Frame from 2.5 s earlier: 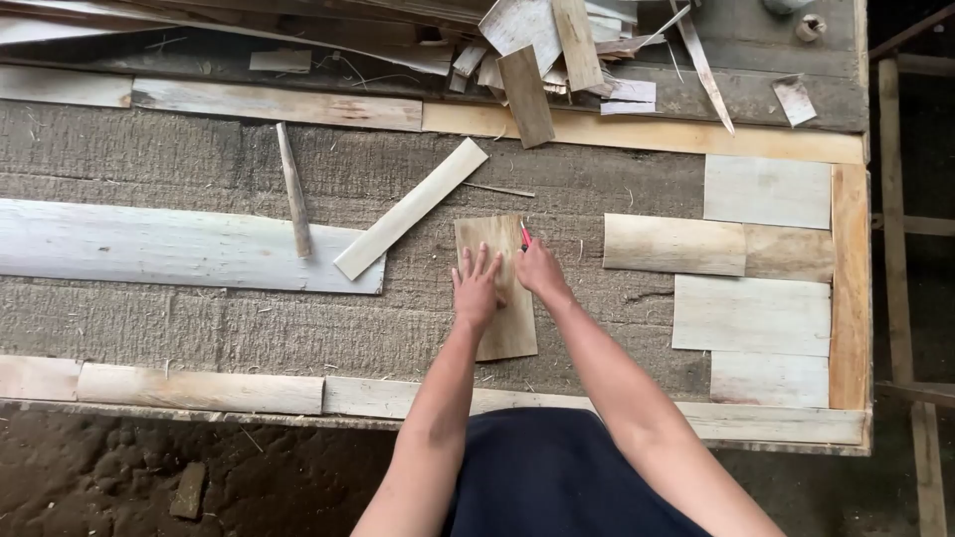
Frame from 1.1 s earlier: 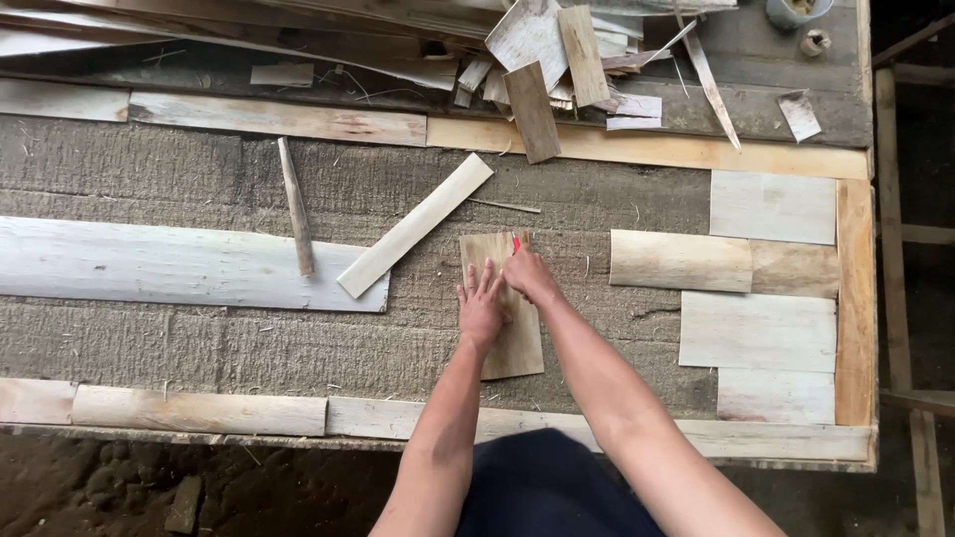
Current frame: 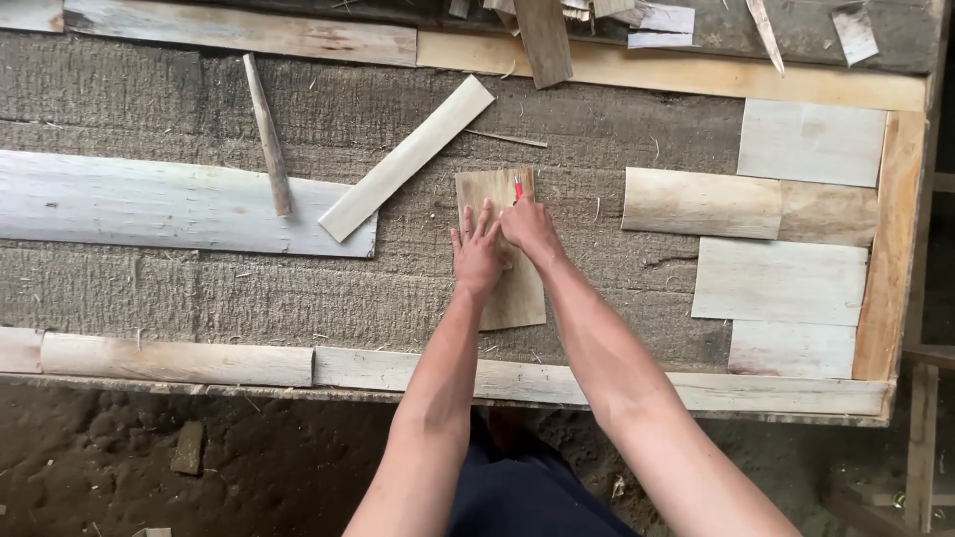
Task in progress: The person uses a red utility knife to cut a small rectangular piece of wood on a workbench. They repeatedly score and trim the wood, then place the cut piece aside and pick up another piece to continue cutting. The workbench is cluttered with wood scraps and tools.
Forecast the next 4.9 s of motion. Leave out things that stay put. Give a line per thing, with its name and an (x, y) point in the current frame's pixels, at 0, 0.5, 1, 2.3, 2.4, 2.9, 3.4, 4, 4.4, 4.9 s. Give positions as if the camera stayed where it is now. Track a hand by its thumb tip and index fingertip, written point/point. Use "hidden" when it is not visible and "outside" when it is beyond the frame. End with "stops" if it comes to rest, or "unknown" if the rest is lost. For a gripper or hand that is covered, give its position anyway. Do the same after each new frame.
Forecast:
red utility knife: (518, 192) (521, 213) (523, 223) (526, 257) (527, 259) (526, 260) (526, 266) (529, 281) (528, 283) (531, 295)
left hand: (509, 270)/(505, 220) (507, 270)/(504, 220) (505, 267)/(506, 219) (509, 269)/(505, 217) (509, 269)/(505, 217) (514, 279)/(509, 237) (510, 276)/(510, 236) (509, 277)/(509, 238) (516, 294)/(514, 251) (511, 291)/(514, 250)
right hand: (499, 218)/(521, 207) (508, 231)/(526, 224) (513, 241)/(527, 237) (514, 275)/(527, 273) (513, 278)/(526, 276) (514, 276)/(529, 275) (516, 280)/(528, 279) (517, 299)/(531, 298) (518, 298)/(531, 294) (515, 312)/(529, 309)

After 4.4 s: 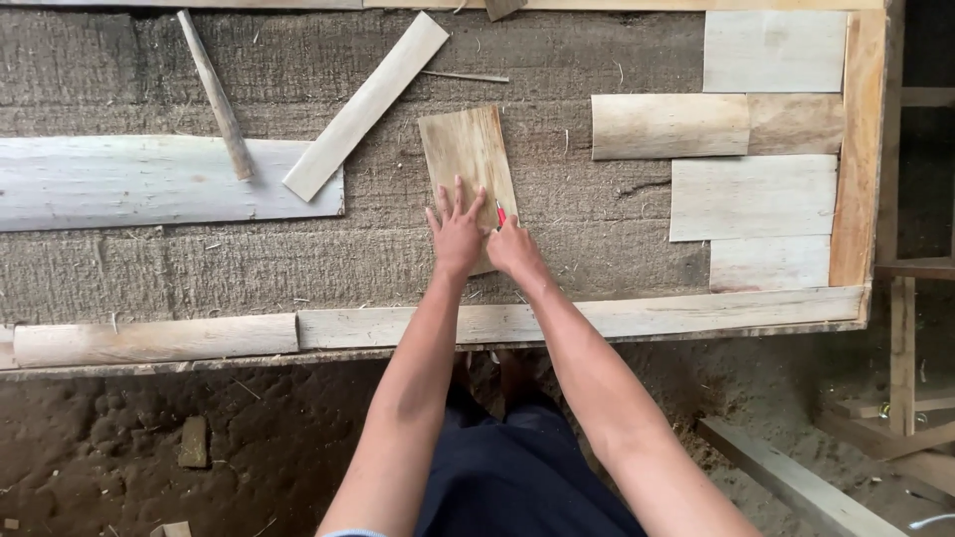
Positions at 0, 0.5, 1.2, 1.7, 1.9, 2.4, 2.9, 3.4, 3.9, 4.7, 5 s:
red utility knife: (501, 218) (504, 227) (505, 237) (511, 261) (513, 274) (541, 275) (540, 218) (497, 273) (529, 290) (521, 267) (580, 275)
tan rectangular wood veneer piece: (470, 191) (470, 188) (470, 190) (472, 189) (463, 193) (466, 196) (467, 199) (467, 199) (467, 199) (463, 192) (491, 207)
narrow tan wood strip: hidden hidden hidden hidden (508, 189) (508, 189) (513, 181) (469, 205) (267, 176) stops
left hand: (492, 233)/(485, 189) (487, 232)/(484, 189) (486, 244)/(488, 203) (487, 245)/(487, 205) (487, 244)/(485, 205) (490, 250)/(481, 206) (452, 265)/(448, 253) (459, 247)/(454, 228) (433, 228)/(416, 210) (456, 259)/(451, 245) (395, 196)/(397, 197)
right hand: (492, 233)/(506, 229) (490, 246)/(505, 243) (495, 254)/(509, 254) (501, 274)/(515, 272) (505, 287)/(517, 282) (518, 293)/(527, 300) (510, 248)/(530, 242) (468, 288)/(483, 282) (503, 288)/(512, 292) (496, 256)/(505, 265) (551, 264)/(560, 273)

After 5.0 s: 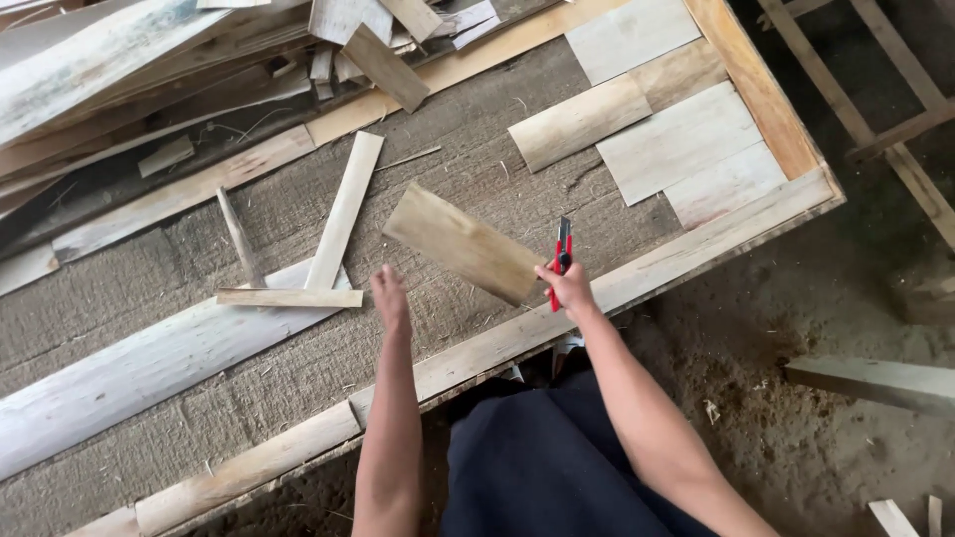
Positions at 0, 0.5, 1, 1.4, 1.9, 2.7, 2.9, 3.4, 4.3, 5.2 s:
red utility knife: (561, 264) (630, 246) (686, 217) (707, 202) (700, 203) (704, 198) (706, 195) (649, 172) (536, 209) (490, 220)
tan rectangular wood veneer piece: (464, 243) (515, 260) (590, 245) (619, 238) (622, 238) (624, 235) (626, 234) (548, 177) (474, 219) (446, 231)
left hand: (387, 266)/(391, 268) (439, 259)/(435, 249) (515, 251)/(508, 243) (574, 263)/(535, 247) (575, 267)/(542, 250) (587, 278)/(550, 251) (580, 270)/(543, 249) (573, 242)/(556, 248) (442, 246)/(440, 227) (437, 234)/(409, 222)
right hand: (533, 266)/(545, 270) (613, 231)/(610, 247) (664, 226)/(674, 225) (687, 215)/(691, 210) (686, 214)/(684, 209) (688, 208)/(686, 204) (689, 205)/(688, 202) (620, 178)/(625, 179) (510, 223)/(516, 214) (472, 230)/(478, 224)

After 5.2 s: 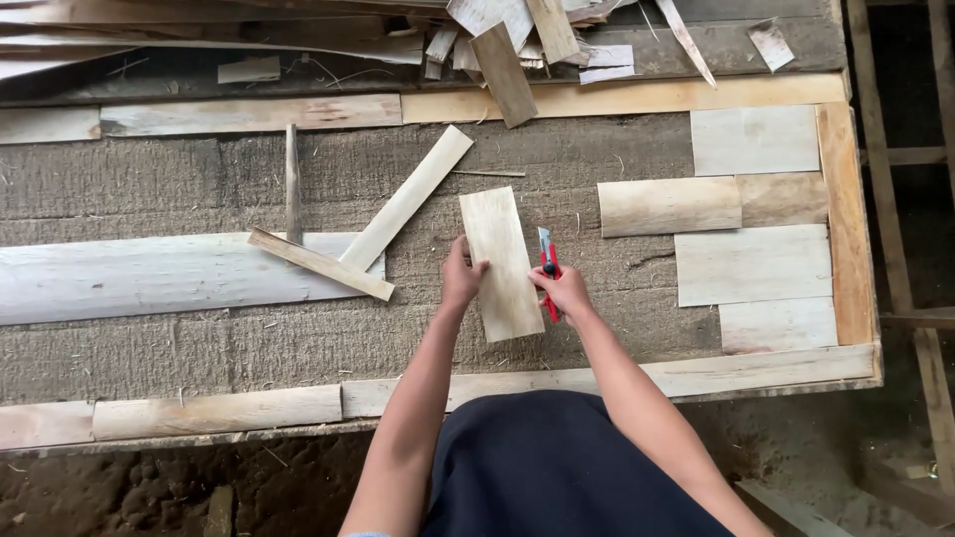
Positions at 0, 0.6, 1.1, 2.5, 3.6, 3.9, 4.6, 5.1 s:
red utility knife: (549, 273) (537, 233) (517, 204) (523, 244) (531, 279) (532, 279) (535, 295) (540, 316)
left hand: (490, 263)/(467, 237) (516, 275)/(509, 227) (515, 273)/(508, 228) (514, 268)/(508, 231) (513, 267)/(507, 227) (516, 284)/(515, 242) (517, 295)/(515, 253) (518, 292)/(515, 252)
right hand: (528, 276)/(534, 271) (526, 243)/(532, 247) (506, 219)/(518, 220) (509, 261)/(522, 261) (519, 297)/(529, 297) (518, 299)/(530, 299) (526, 312)/(538, 306) (529, 333)/(539, 330)

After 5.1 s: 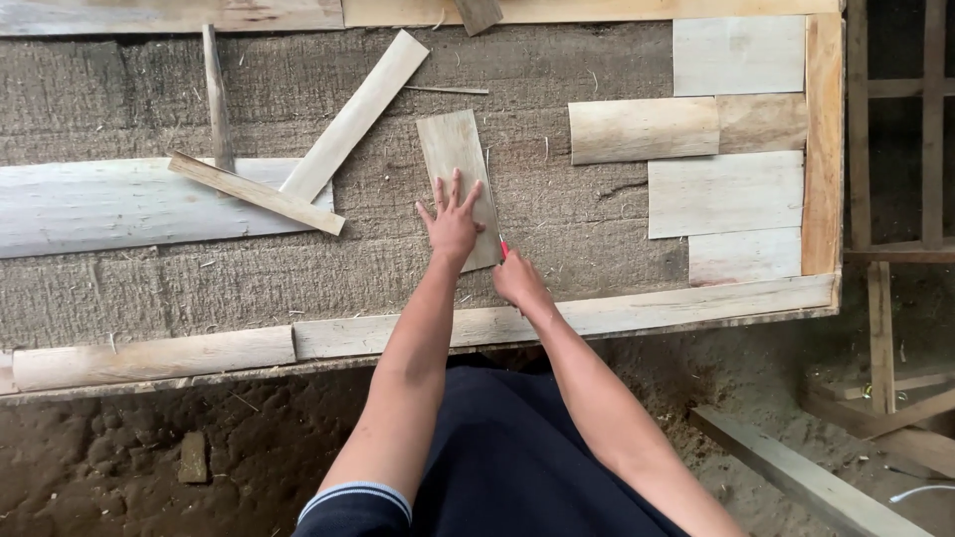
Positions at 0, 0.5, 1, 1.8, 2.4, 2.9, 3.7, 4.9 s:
red utility knife: (506, 251) (510, 271) (547, 286) (517, 249) (545, 229) (542, 209) (497, 220) (477, 146)
tan rectangular wood veneer piece: (458, 191) (461, 191) (462, 191) (458, 192) (393, 180) (442, 219) (451, 218) (456, 213)
thin wood sliver: (491, 195) (491, 195) (518, 215) (500, 192) (503, 201) (534, 170) (357, 114) (357, 114)
left hand: (484, 228)/(481, 183) (485, 229)/(481, 184) (487, 232)/(478, 184) (470, 271)/(478, 228) (354, 102)/(299, 82) (427, 153)/(410, 150) (460, 229)/(461, 176) (465, 224)/(459, 169)
right hand: (494, 268)/(505, 266) (502, 288)/(513, 282) (532, 280)/(533, 290) (489, 254)/(501, 245) (527, 247)/(540, 245) (521, 213)/(523, 215) (474, 244)/(489, 236) (460, 157)/(476, 168)

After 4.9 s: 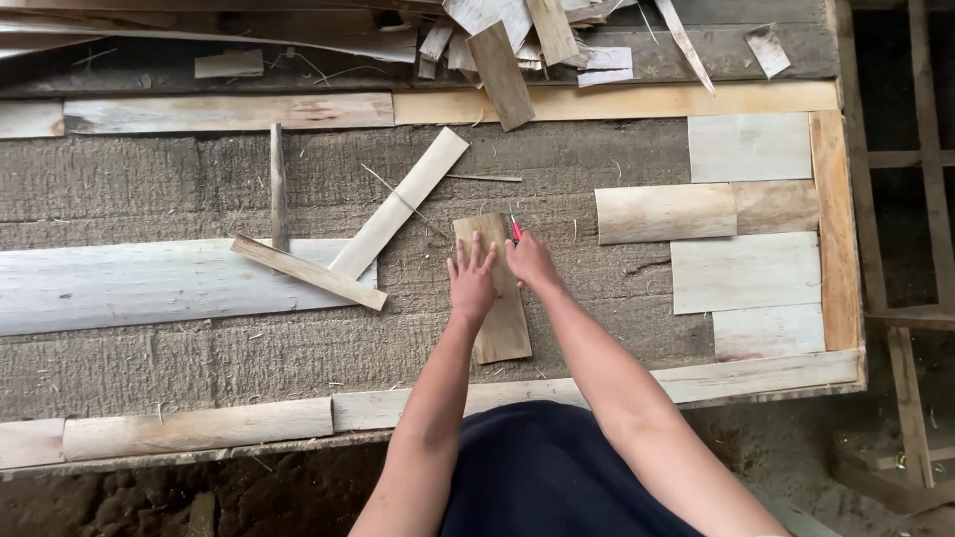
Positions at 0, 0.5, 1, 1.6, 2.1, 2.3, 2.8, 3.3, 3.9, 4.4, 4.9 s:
red utility knife: (516, 233) (513, 236) (516, 247) (520, 273) (522, 281) (522, 288) (525, 270) (518, 255) (521, 286) (527, 304) (528, 311)
right hand: (501, 243)/(515, 252) (498, 247)/(511, 252) (506, 264)/(511, 270) (513, 284)/(521, 286) (514, 292)/(519, 295) (509, 306)/(520, 308) (512, 285)/(519, 293) (503, 271)/(512, 277) (509, 304)/(514, 307) (514, 321)/(521, 321) (518, 327)/(525, 328)

